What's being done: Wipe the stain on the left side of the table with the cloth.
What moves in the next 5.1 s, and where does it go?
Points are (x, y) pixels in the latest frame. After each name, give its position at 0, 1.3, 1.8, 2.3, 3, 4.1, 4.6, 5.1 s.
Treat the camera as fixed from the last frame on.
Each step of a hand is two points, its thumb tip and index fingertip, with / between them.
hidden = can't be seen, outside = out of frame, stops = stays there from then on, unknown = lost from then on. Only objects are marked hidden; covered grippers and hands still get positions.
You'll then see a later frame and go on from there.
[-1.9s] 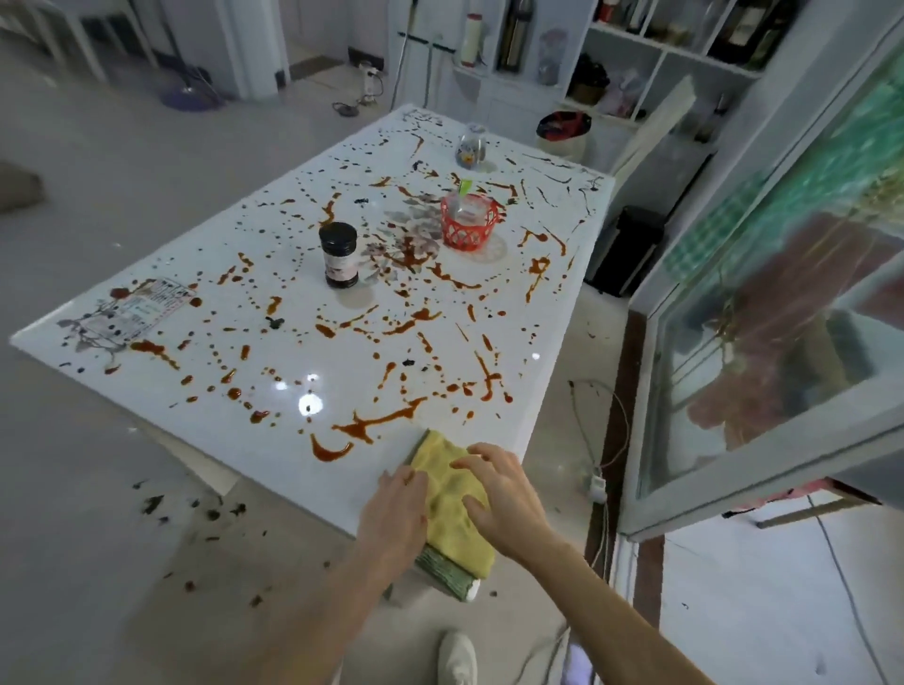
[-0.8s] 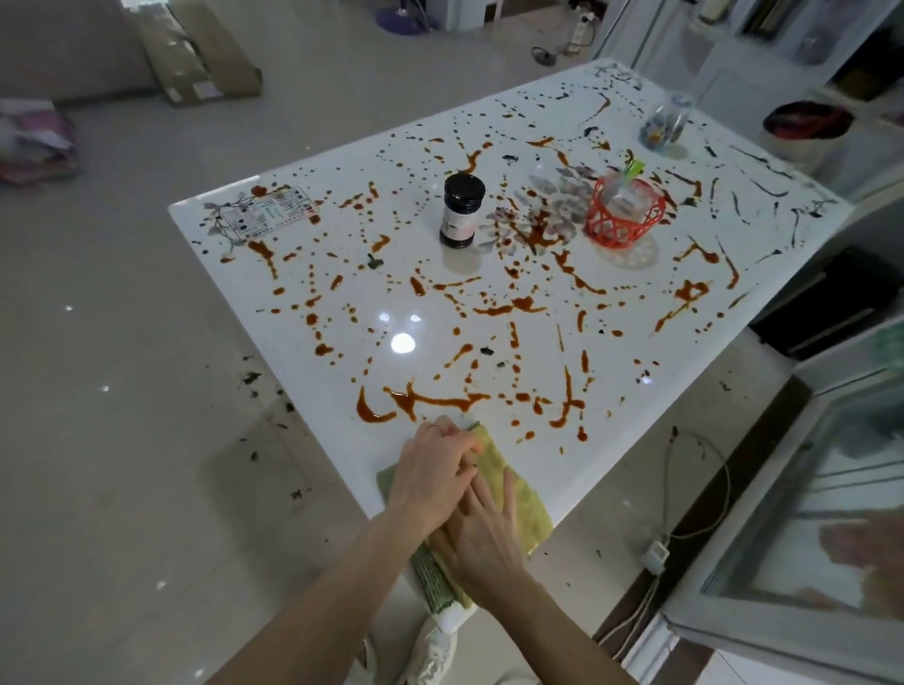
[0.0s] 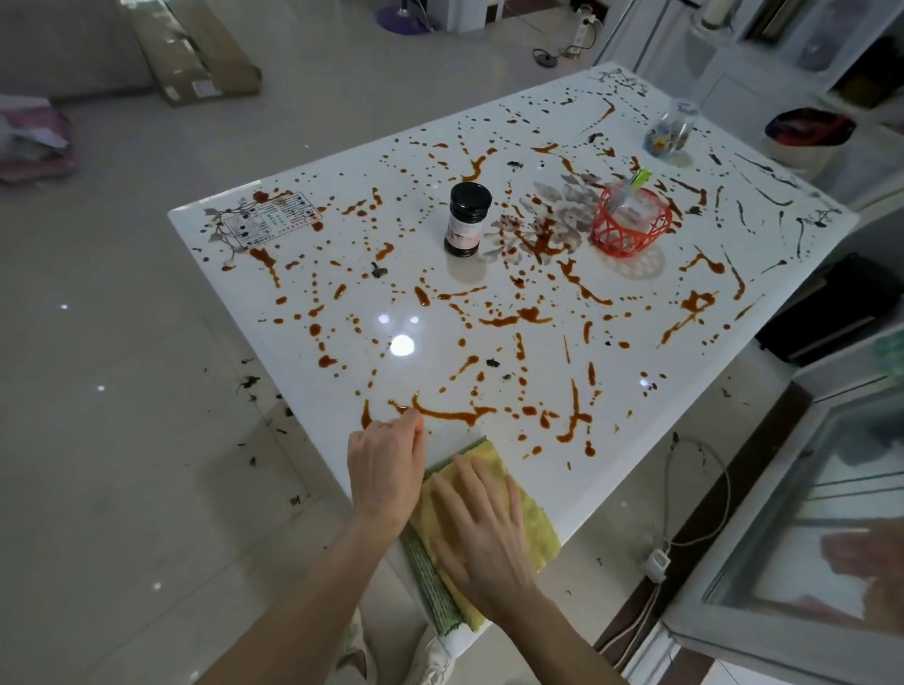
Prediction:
yellow and green cleaning cloth: (480, 534) (487, 541) (499, 499) (498, 509) (482, 502) (457, 429) (478, 431) (510, 441)
left hand: (426, 431)/(423, 424) (431, 451)/(415, 398) (401, 478)/(401, 457) (383, 498)/(382, 474) (369, 482)/(370, 458) (334, 449)/(339, 417) (353, 465)/(340, 423) (386, 476)/(357, 426)
right hand: (428, 534)/(433, 482) (422, 541)/(444, 499) (452, 496)/(457, 458) (461, 505)/(458, 466) (442, 491)/(441, 457) (409, 419)/(411, 387) (432, 422)/(436, 393) (464, 428)/(470, 399)

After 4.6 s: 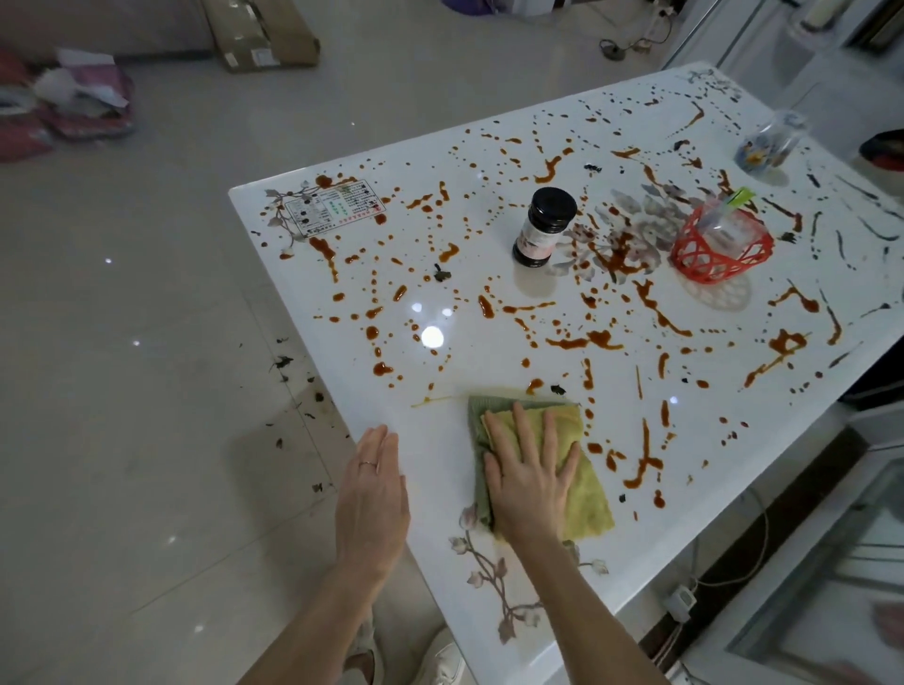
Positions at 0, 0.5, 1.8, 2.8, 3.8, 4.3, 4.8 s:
yellow and green cleaning cloth: (538, 466) (573, 481) (556, 578) (634, 499) (520, 450) (505, 402) (471, 423)
left hand: (401, 487)/(392, 440) (436, 503)/(410, 446) (440, 490)/(410, 439) (441, 490)/(413, 440) (398, 494)/(404, 443) (381, 464)/(374, 420) (377, 460)/(368, 414)
right hand: (489, 450)/(494, 416) (523, 460)/(530, 427) (505, 581)/(507, 529) (584, 486)/(591, 444) (474, 443)/(469, 413) (458, 395)/(454, 367) (419, 428)/(411, 401)

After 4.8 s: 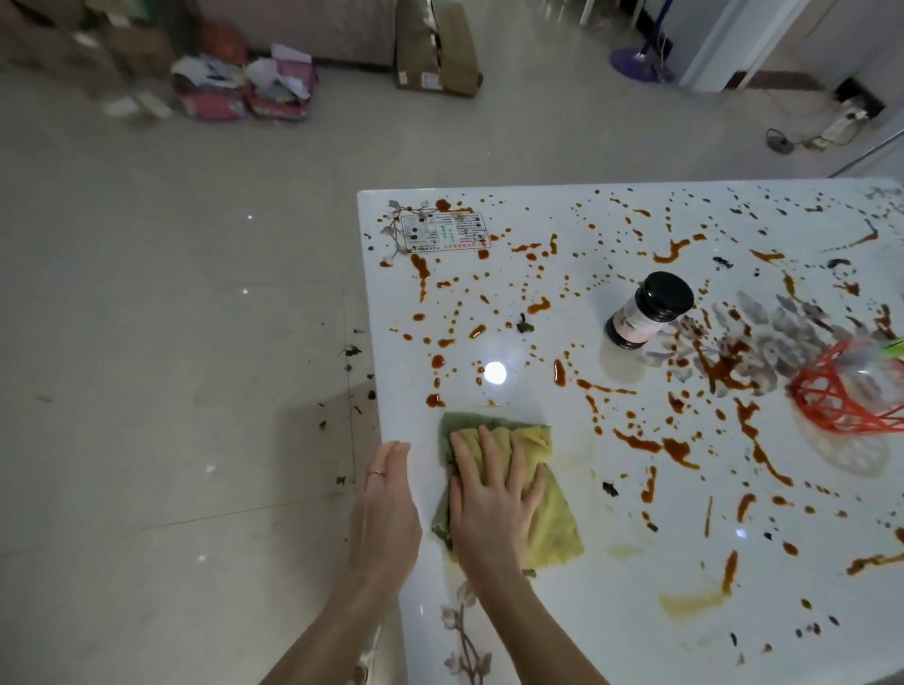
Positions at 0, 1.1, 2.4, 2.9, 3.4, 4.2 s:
yellow and green cleaning cloth: (504, 490) (522, 427) (508, 501) (498, 535) (594, 582) (643, 647)
left hand: (399, 491)/(406, 442) (394, 471)/(407, 429) (392, 470)/(406, 416) (389, 470)/(405, 413) (420, 502)/(441, 454) (459, 524)/(470, 470)
right hand: (450, 475)/(451, 443) (480, 396)/(492, 374) (453, 478)/(463, 444) (441, 513)/(453, 473) (534, 564)/(540, 514) (574, 618)/(581, 563)

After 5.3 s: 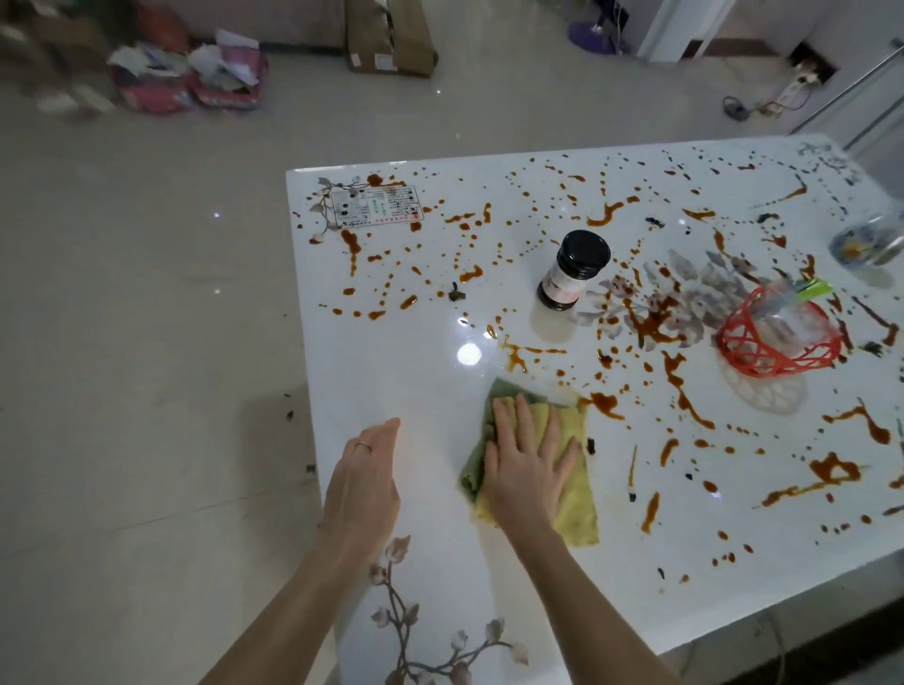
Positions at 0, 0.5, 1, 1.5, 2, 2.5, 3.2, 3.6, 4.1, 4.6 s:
yellow and green cleaning cloth: (533, 462) (493, 440) (486, 372) (502, 343) (515, 361) (549, 389) (523, 394) (535, 431) (539, 459) (556, 485)
left hand: (365, 470)/(390, 417) (380, 443)/(398, 398) (405, 391)/(414, 351) (424, 383)/(431, 336) (431, 371)/(438, 319) (431, 376)/(440, 323) (429, 377)/(440, 328) (427, 376)/(439, 327) (428, 377)/(438, 330) (443, 377)/(439, 331)
right hand: (492, 436)/(500, 397) (448, 421)/(457, 388) (459, 352)/(462, 334) (463, 311)/(479, 286) (481, 328)/(500, 308) (516, 349)/(537, 326) (484, 374)/(490, 346) (502, 413)/(507, 373) (498, 435)/(509, 399) (513, 460)/(526, 422)

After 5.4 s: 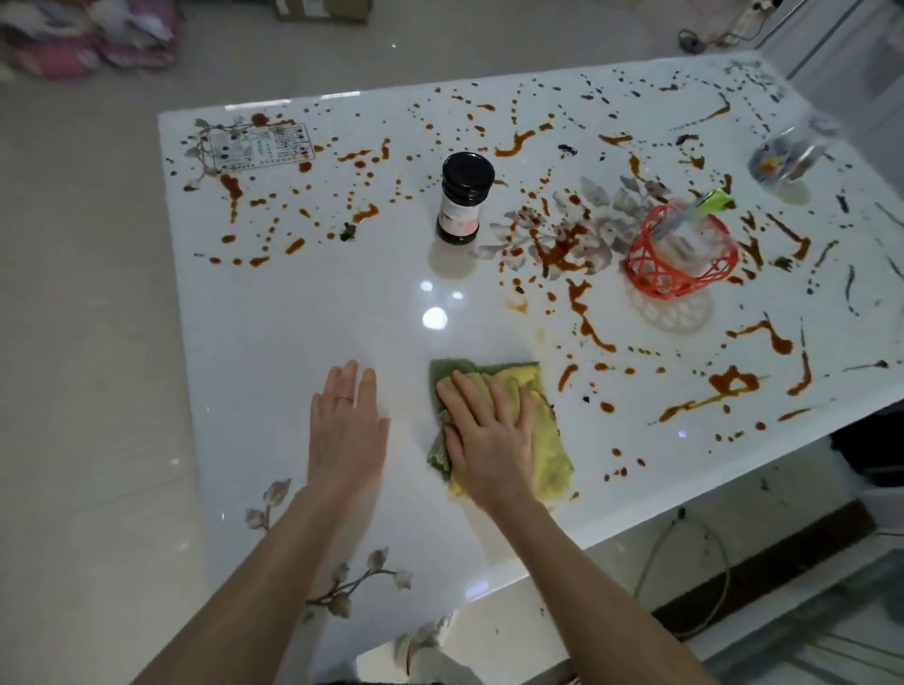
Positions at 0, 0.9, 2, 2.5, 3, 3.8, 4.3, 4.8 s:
yellow and green cleaning cloth: (499, 429) (539, 476) (640, 437) (635, 438) (613, 424) (592, 416) (566, 405) (542, 403)
left hand: (381, 407)/(362, 360) (380, 409)/(362, 364) (495, 430)/(464, 380) (494, 429)/(465, 380) (495, 428)/(465, 380) (495, 432)/(467, 380) (471, 432)/(462, 373) (441, 427)/(441, 365)
right hand: (449, 424)/(447, 386) (491, 484)/(479, 441) (605, 452)/(578, 425) (597, 458)/(570, 427) (573, 439)/(548, 411) (544, 429)/(524, 395) (520, 419)/(500, 387) (494, 420)/(476, 384)

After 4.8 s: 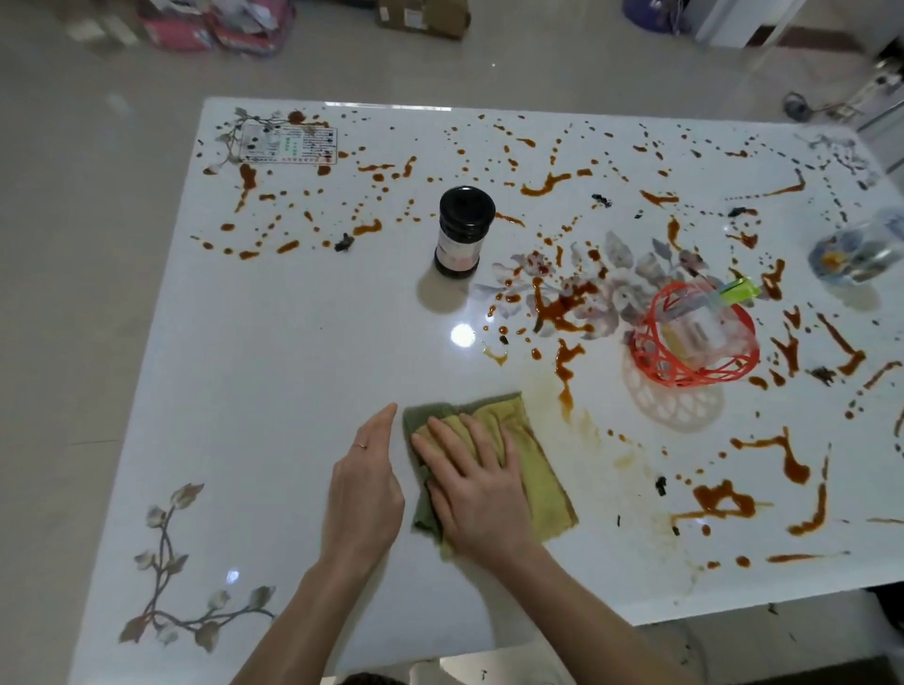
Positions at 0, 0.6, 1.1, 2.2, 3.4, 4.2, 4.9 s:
yellow and green cleaning cloth: (489, 470) (470, 389) (471, 407) (524, 354) (581, 398) (560, 350) (540, 359)
left hand: (370, 469)/(387, 403) (370, 434)/(378, 392) (384, 385)/(398, 357) (456, 337)/(463, 306) (443, 347)/(457, 306) (443, 348)/(459, 303) (435, 376)/(455, 326)
right hand: (433, 475)/(424, 431) (419, 377)/(425, 343) (400, 401)/(407, 358) (484, 326)/(501, 300) (550, 354)/(587, 339) (534, 301)/(582, 291) (513, 311)/(568, 301)

